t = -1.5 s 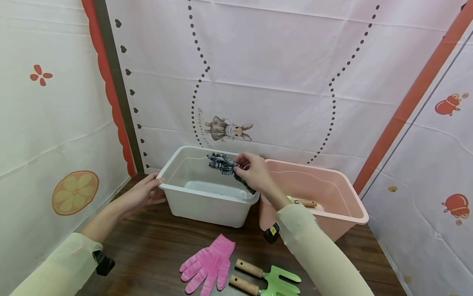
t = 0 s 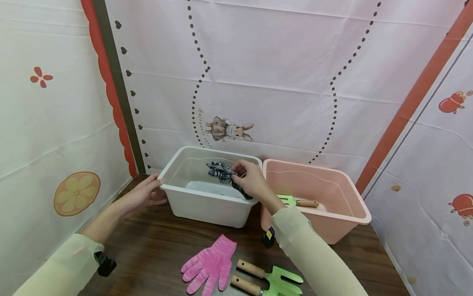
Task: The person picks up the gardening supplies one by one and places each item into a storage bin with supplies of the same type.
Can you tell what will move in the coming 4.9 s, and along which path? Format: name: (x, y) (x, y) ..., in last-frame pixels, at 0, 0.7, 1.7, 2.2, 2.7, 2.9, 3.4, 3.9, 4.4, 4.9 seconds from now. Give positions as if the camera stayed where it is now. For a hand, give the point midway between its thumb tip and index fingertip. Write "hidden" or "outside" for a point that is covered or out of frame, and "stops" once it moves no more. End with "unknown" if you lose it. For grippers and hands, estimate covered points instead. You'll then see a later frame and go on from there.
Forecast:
black and white patterned glove: (225, 173) (218, 190) (216, 193) stops
right hand: (229, 174) (228, 178) (227, 180) (225, 181) (224, 179) (221, 184) (219, 195) (216, 209) (217, 212) (216, 217)

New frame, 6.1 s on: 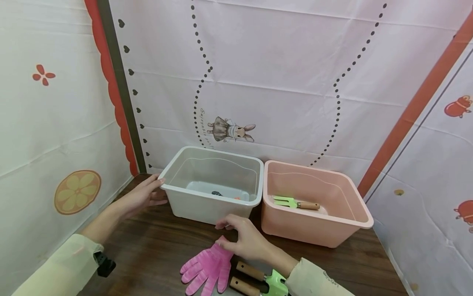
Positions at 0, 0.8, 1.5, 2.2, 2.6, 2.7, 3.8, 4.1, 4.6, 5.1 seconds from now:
pink glove: (211, 264) (211, 264) (210, 265) (210, 266) (210, 266) (210, 268) (209, 258) (210, 256) (214, 248) (220, 245)
right hand: (213, 235) (210, 249) (210, 256) (211, 259) (211, 260) (212, 260) (214, 254) (215, 251) (221, 246) (228, 241)

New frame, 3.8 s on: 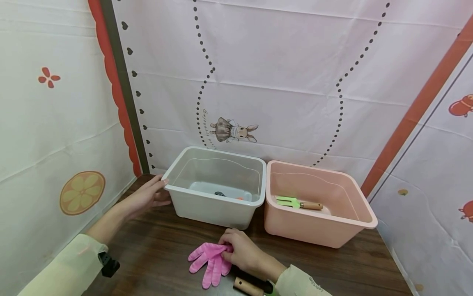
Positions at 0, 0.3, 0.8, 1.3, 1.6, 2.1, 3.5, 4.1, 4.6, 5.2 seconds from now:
pink glove: (213, 258) (213, 257) (218, 248) (224, 245) (223, 245) (223, 243) (230, 216) (238, 203) (241, 193) (238, 181)
right hand: (217, 254) (218, 252) (225, 246) (231, 242) (231, 242) (231, 239) (238, 213) (247, 201) (250, 192) (246, 180)

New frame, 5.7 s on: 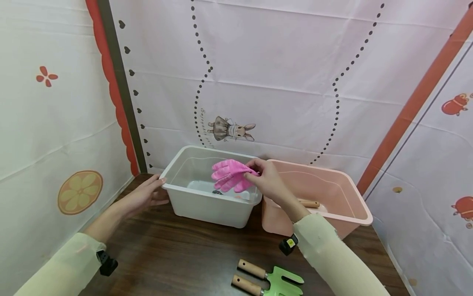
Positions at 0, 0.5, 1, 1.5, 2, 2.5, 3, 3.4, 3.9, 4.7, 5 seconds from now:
pink glove: (234, 175) (231, 175) (229, 177) (230, 181) (229, 181) (242, 196) stops
left hand: (164, 176) (164, 176) (164, 176) (164, 176) (164, 177) (164, 177) (164, 177) (164, 176) (164, 177) (158, 165) (163, 153)
right hand: (241, 173) (237, 173) (235, 177) (235, 179) (235, 179) (233, 177) (233, 178) (232, 178) (236, 175) (265, 205) (279, 213)

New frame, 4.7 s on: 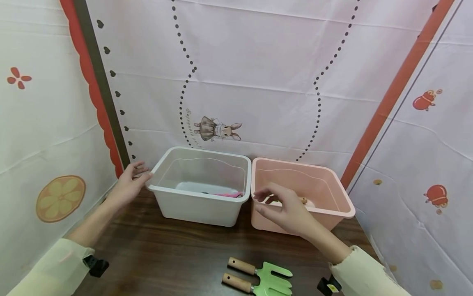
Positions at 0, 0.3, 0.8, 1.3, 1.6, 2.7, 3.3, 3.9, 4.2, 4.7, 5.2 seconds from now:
left hand: (144, 167) (148, 155) (187, 170) (211, 196) (221, 209) (244, 242) (249, 262) (250, 270) stops
right hand: (252, 203) (264, 209) (268, 222) (272, 227) (274, 228) (329, 200) (349, 194) (355, 194) (348, 198) (344, 199) (344, 201)

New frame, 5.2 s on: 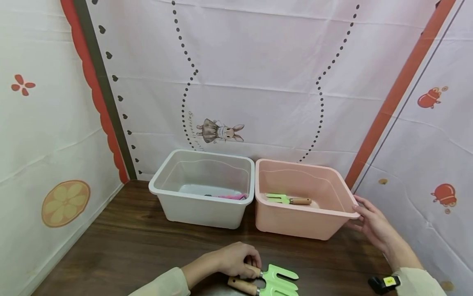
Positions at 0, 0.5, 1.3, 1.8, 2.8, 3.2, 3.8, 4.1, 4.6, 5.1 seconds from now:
green garden fork with wooden handle: (265, 275) (265, 275) (264, 274) (265, 274) (258, 259) (262, 256) (272, 257) (270, 248) (269, 240) (271, 231)
left hand: (254, 275) (254, 276) (254, 276) (254, 275) (248, 259) (252, 256) (259, 256) (259, 249) (260, 241) (262, 231)

